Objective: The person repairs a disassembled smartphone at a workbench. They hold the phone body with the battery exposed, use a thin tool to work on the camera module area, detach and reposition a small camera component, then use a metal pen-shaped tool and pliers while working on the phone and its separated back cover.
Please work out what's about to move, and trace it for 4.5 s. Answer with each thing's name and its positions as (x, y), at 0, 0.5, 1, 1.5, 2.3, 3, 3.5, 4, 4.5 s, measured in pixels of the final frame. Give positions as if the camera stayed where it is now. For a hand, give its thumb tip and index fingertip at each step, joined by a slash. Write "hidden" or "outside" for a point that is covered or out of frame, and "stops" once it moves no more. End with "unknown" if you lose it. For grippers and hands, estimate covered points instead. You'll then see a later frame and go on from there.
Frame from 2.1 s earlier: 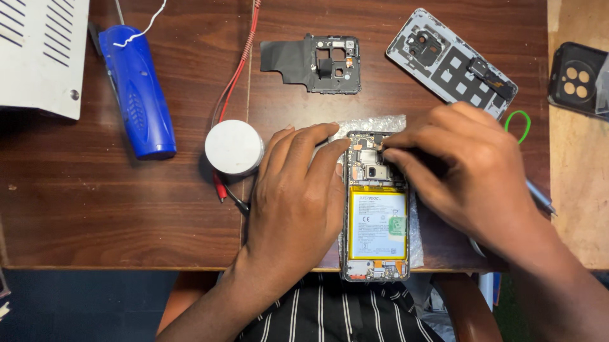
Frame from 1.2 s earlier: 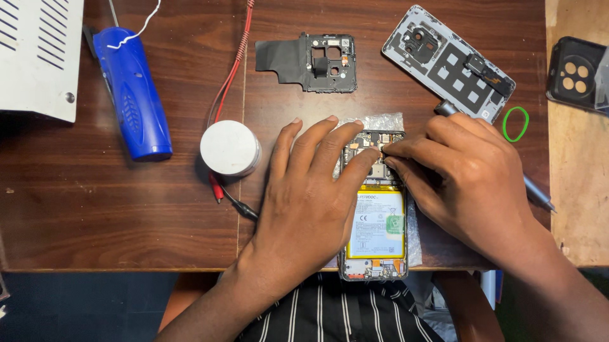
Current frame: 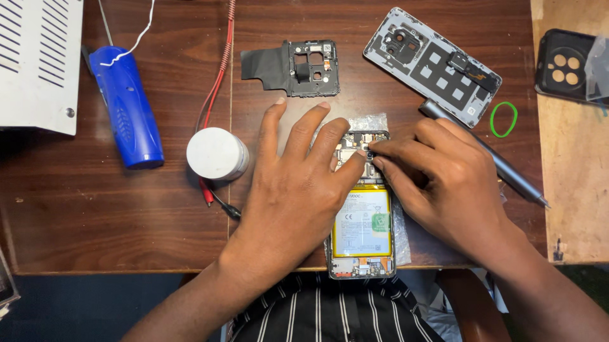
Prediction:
left hand: (349, 175)/(354, 155) (359, 180)/(353, 144) (355, 178)/(354, 154) (349, 171)/(353, 156) (313, 178)/(336, 148) (305, 193)/(330, 156) (305, 188)/(327, 152) (291, 187)/(314, 150) (290, 187)/(311, 150)
right hand: (382, 164)/(379, 145) (376, 162)/(379, 148) (376, 166)/(381, 151) (376, 165)/(379, 150) (379, 166)/(380, 151) (491, 79)/(488, 57) (439, 61)/(431, 43) (490, 151)/(479, 125) (461, 180)/(424, 159)

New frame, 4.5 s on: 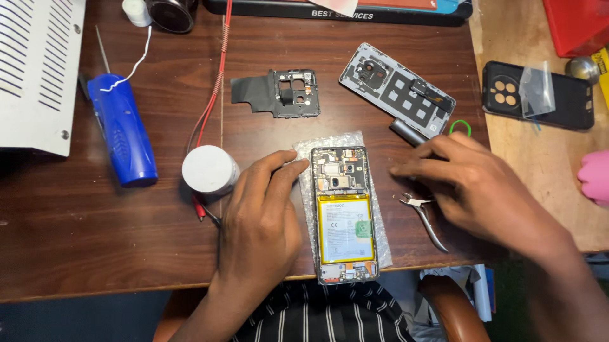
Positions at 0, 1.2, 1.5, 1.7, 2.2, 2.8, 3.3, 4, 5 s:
left hand: (279, 198)/(298, 162) (301, 198)/(319, 164) (305, 196)/(318, 166) (304, 197)/(319, 167) (305, 195)/(320, 165) (303, 195)/(322, 162) (306, 195)/(322, 166) (310, 190)/(324, 164) (304, 193)/(320, 163)
right hand: (430, 187)/(397, 169) (350, 171)/(343, 153) (353, 173)/(343, 156) (352, 174)/(339, 156) (350, 174)/(338, 158) (352, 173)/(341, 157) (358, 172)/(351, 151) (368, 183)/(357, 161) (363, 222)/(386, 145)

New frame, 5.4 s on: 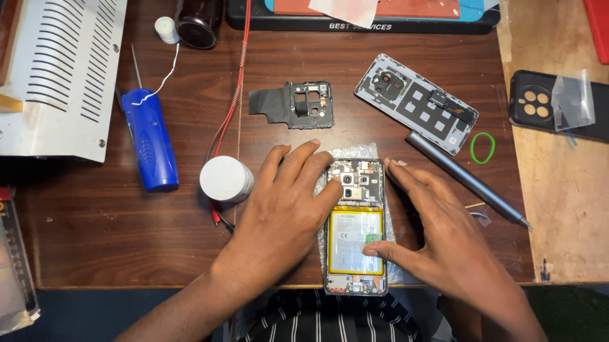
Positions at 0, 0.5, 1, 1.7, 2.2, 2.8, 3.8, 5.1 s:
black motherboard cover with flap: (298, 105) (298, 105) (298, 105) (298, 105) (310, 104) (309, 108) (385, 216) (364, 264)
left hand: (322, 199)/(330, 183) (317, 200)/(330, 174) (328, 205)/(333, 175) (322, 204)/(332, 174) (307, 137)/(306, 69) (306, 133)/(300, 88) (365, 273)/(363, 246) (355, 257)/(358, 235)
right hand: (370, 251)/(394, 164) (368, 252)/(397, 165) (370, 252)/(395, 164) (369, 247)/(386, 178) (407, 218)/(419, 179) (429, 212)/(429, 197) (423, 215)/(424, 176) (397, 308)/(404, 213)

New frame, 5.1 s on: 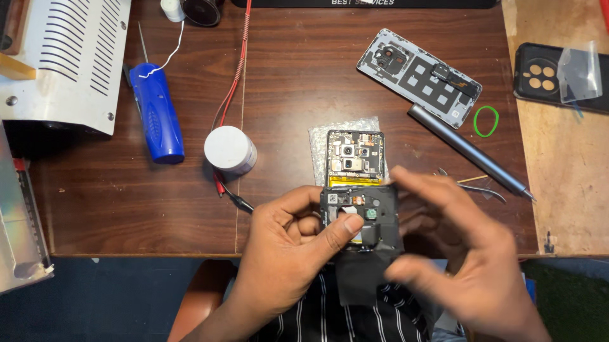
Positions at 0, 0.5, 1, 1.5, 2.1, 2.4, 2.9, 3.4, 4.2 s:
black motherboard cover with flap: (362, 233) (373, 189) (353, 164) (354, 164) (355, 165) (355, 167) stops
left hand: (352, 221)/(355, 202) (316, 192)/(318, 177) (328, 172)/(325, 149) (331, 171)/(334, 140) (337, 168)/(339, 135) (337, 169)/(339, 138) (337, 171)/(339, 139) (338, 172)/(346, 138) (337, 172)/(345, 138)
right hand: (391, 267)/(400, 178) (399, 210)/(403, 165) (378, 180)/(376, 140) (381, 170)/(381, 141) (378, 174)/(379, 142) (377, 177)/(378, 145) (408, 190)/(382, 168) (409, 200)/(379, 179) (403, 208)/(378, 176)

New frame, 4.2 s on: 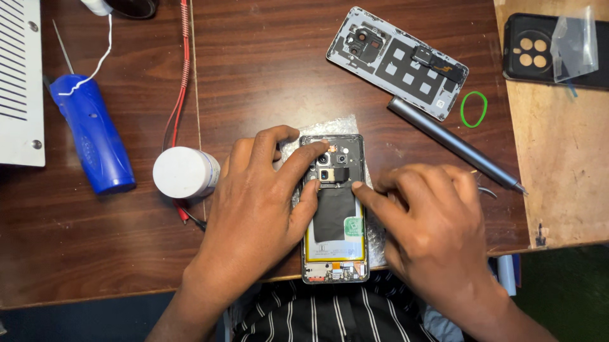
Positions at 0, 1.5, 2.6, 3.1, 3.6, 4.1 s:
gray pen-shaped electric screwdriver: (455, 143) (452, 144) (398, 142) (387, 148) (412, 137) (388, 139)
left hand: (316, 184)/(321, 145) (310, 204)/(312, 170) (323, 191)/(312, 144) (319, 187)/(308, 139) (321, 188)/(313, 139) (326, 186)/(315, 144)
right hand: (391, 215)/(361, 185) (468, 163)/(473, 138) (377, 148)/(397, 117) (357, 162)/(378, 130) (345, 168)/(360, 135) (333, 176)/(338, 139)

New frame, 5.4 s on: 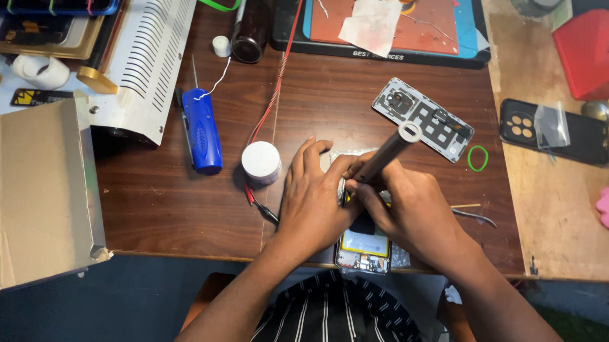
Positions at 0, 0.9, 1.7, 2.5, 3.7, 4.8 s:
opened smartphone body with yellow-edged battery: (365, 226) (361, 237) (368, 196) (373, 204) stops
gray pen-shaped electric screwdriver: (383, 157) (393, 145) (462, 89) (505, 80) (491, 96) (529, 119)
left hand: (360, 197)/(357, 161) (349, 200)/(351, 165) (357, 176)/(355, 141) (355, 185)/(357, 143) (397, 154)/(386, 150) (368, 193)/(382, 177)
right hand: (352, 189)/(359, 168) (354, 183)/(372, 162) (450, 88)/(461, 80) (450, 94)/(463, 83) (452, 114)/(449, 103) (462, 143)/(477, 131)

